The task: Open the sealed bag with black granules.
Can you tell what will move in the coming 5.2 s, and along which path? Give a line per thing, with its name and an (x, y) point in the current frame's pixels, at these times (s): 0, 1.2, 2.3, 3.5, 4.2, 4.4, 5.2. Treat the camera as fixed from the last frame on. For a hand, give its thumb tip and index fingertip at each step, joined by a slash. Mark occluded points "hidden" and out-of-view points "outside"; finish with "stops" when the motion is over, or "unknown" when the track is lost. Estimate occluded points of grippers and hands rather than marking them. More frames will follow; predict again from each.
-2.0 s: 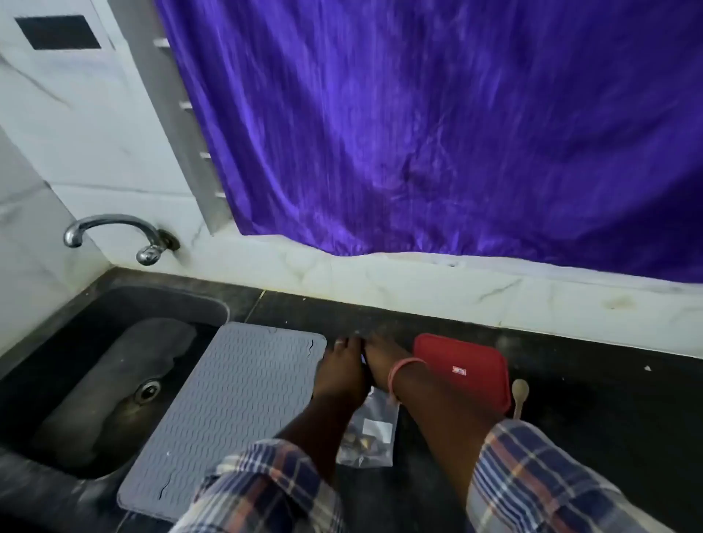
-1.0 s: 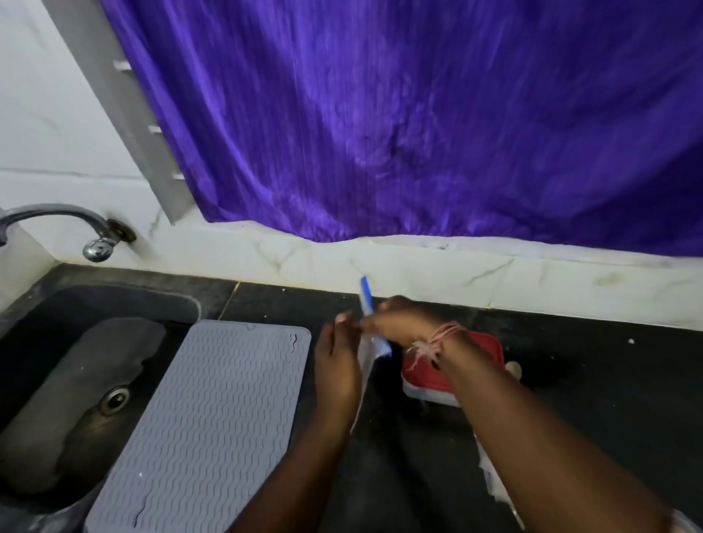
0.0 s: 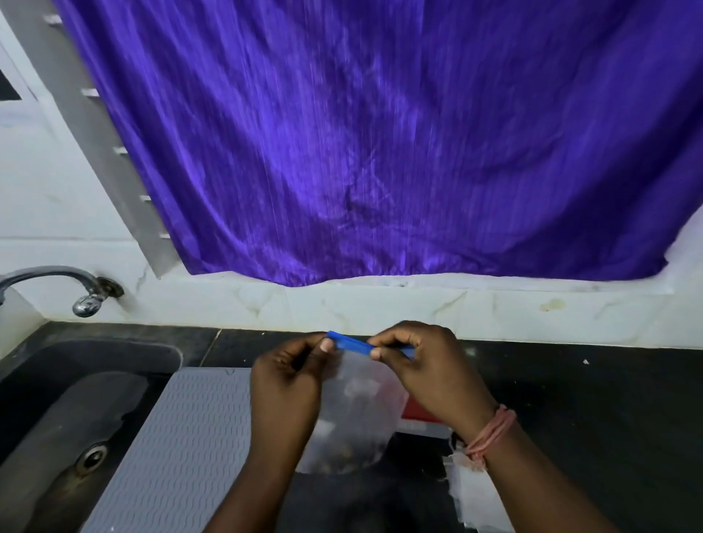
blue-zip plastic bag of black granules: (354, 404) (371, 418) (403, 454) (351, 459) (375, 450) (378, 448) (381, 477)
left hand: (325, 343)/(335, 341) (378, 410)/(377, 417) (391, 435)/(392, 395) (313, 417)/(339, 428) (344, 434)/(355, 424) (384, 447)/(364, 457) (373, 443)/(376, 448)
right hand: (374, 352)/(369, 345) (380, 418)/(383, 437) (400, 421)/(400, 437) (368, 465)/(368, 477) (397, 431)/(394, 430) (388, 424)/(379, 414) (387, 455)/(388, 438)

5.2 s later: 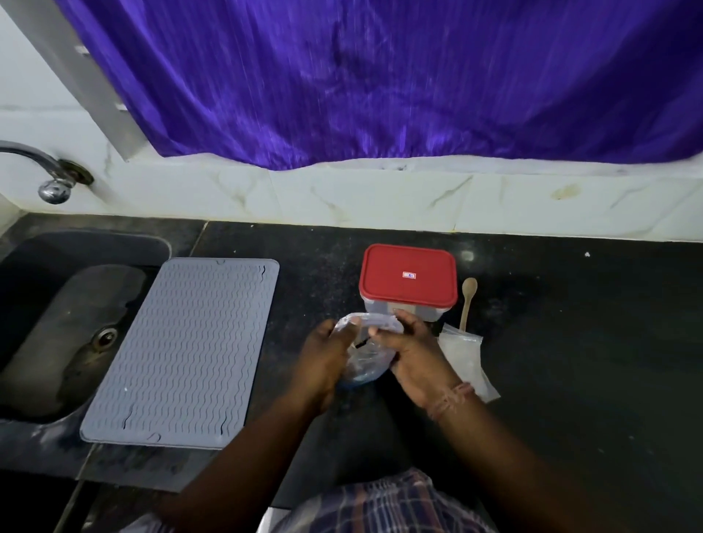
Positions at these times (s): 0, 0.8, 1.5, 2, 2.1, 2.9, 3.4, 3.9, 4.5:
blue-zip plastic bag of black granules: (366, 349) (365, 377) (355, 349) (361, 365) (357, 364) (362, 359) (363, 358) (348, 359) (361, 356)
left hand: (359, 320)/(363, 325) (346, 350)/(357, 344) (329, 332)/(335, 341) (329, 327)/(346, 347) (327, 320)/(358, 349) (360, 345)/(367, 345) (344, 329)/(365, 345) (326, 352)/(341, 338) (366, 369)/(357, 365)
right hand: (372, 330)/(375, 316) (365, 346)/(365, 353) (377, 350)/(371, 346) (375, 349)/(354, 354) (373, 327)/(348, 345) (377, 332)/(365, 340) (406, 312)/(354, 332) (357, 375)/(363, 354) (380, 344)/(375, 344)

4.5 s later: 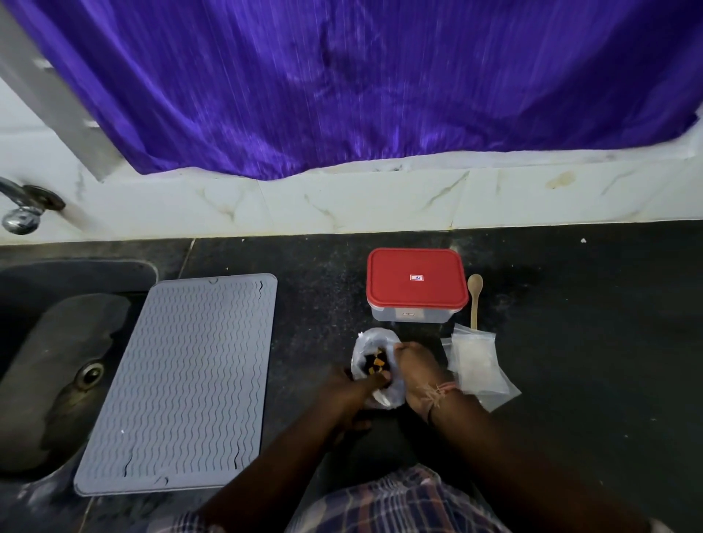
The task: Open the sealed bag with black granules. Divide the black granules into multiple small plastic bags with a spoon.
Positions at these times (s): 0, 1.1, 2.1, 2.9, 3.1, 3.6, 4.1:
blue-zip plastic bag of black granules: (377, 367) (368, 344) (363, 335) stops
small clear zip bag: (476, 358) (476, 356) (401, 362) (424, 349) (423, 360) (424, 344) (405, 359)
left hand: (386, 381)/(375, 378) (352, 363)/(348, 341) (380, 358)/(390, 357) (423, 359)/(425, 351) (411, 355)/(419, 360) (423, 362)/(423, 360) (377, 334)/(388, 335)
right hand: (394, 352)/(388, 352) (479, 367)/(480, 375) (425, 350)/(415, 349) (419, 336)/(416, 348) (424, 338)/(420, 352) (417, 331)/(418, 351) (482, 299)/(480, 318)

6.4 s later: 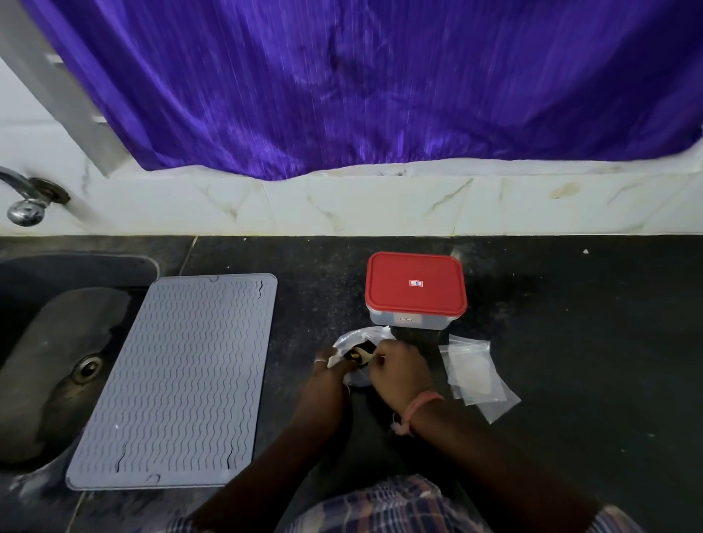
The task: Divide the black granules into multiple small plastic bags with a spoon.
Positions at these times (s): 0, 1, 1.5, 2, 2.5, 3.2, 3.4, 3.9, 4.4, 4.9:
small wooden spoon: (368, 355) (363, 351) (362, 354) (369, 349) (378, 351) (368, 356) (364, 359) (372, 361) (364, 357) (346, 362)
small clear zip bag: (338, 363) (332, 357) (353, 359) (333, 360) stops
left hand: (350, 377)/(348, 355) (323, 352)/(331, 348) (345, 351)/(351, 347) (315, 359)/(320, 354) (328, 361)/(336, 345) (333, 374)/(347, 370) (330, 372)/(345, 369) (324, 362)/(328, 356) (331, 358)/(330, 350) (324, 361)/(327, 355)
right hand: (374, 361)/(372, 367) (378, 350)/(370, 350) (363, 369)/(362, 371) (386, 352)/(382, 355) (387, 360)/(389, 369) (381, 363)/(372, 366) (375, 375)/(375, 374) (393, 363)/(381, 362) (383, 358)/(371, 359) (366, 381)/(348, 359)

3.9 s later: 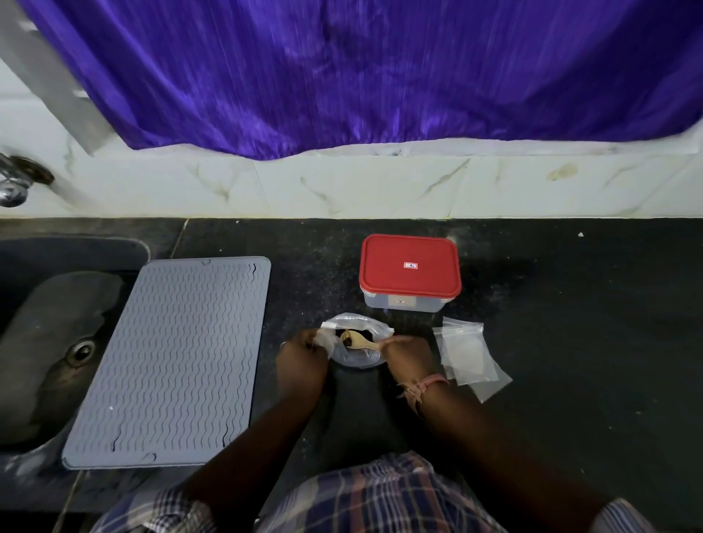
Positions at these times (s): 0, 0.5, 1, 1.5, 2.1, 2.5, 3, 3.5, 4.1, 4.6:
small wooden spoon: (366, 343) (354, 339) (333, 345) (360, 331) (353, 336) (361, 338) (347, 334) (330, 340) (348, 324) hidden
small clear zip bag: (326, 342) (328, 339) (330, 343) (335, 348) (330, 349) (328, 349) (328, 346) (327, 342) (323, 342) (346, 309)
left hand: (318, 344)/(322, 338) (325, 340)/(324, 332) (317, 343)/(321, 337) (332, 354)/(332, 322) (325, 353)/(329, 324) (329, 349)/(321, 338) (323, 342)/(323, 337) (315, 338)/(321, 330) (310, 326)/(319, 319) (326, 268)/(352, 288)
right hand: (387, 345)/(375, 344) (376, 339)/(365, 340) (359, 362)/(342, 340) (377, 354)/(370, 335) (371, 340)/(360, 339) (384, 343)/(374, 341) (378, 335)/(367, 334) (355, 363)/(340, 342) (360, 341)/(367, 323) (361, 295)/(358, 295)

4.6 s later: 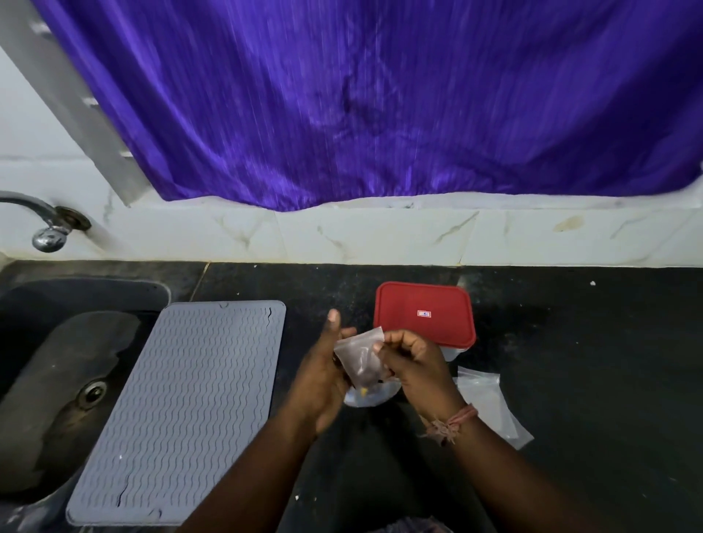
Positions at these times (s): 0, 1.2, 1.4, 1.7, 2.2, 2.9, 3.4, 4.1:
small clear zip bag: (362, 359) (379, 338) (381, 345) (386, 353) (379, 361) (387, 360) (420, 381) (463, 412)
left hand: (344, 318)/(368, 338) (394, 373)/(374, 343) (373, 338)/(373, 328) (378, 338)/(381, 334) (377, 337)/(388, 339) (369, 342)/(372, 343) (407, 354)/(417, 363) (463, 432)/(473, 437)
right hand: (378, 345)/(375, 346) (400, 329)/(398, 322) (401, 328)/(396, 328) (403, 332)/(396, 334) (395, 336)/(388, 339) (404, 334)/(403, 341) (438, 359)/(435, 363) (465, 427)/(467, 433)

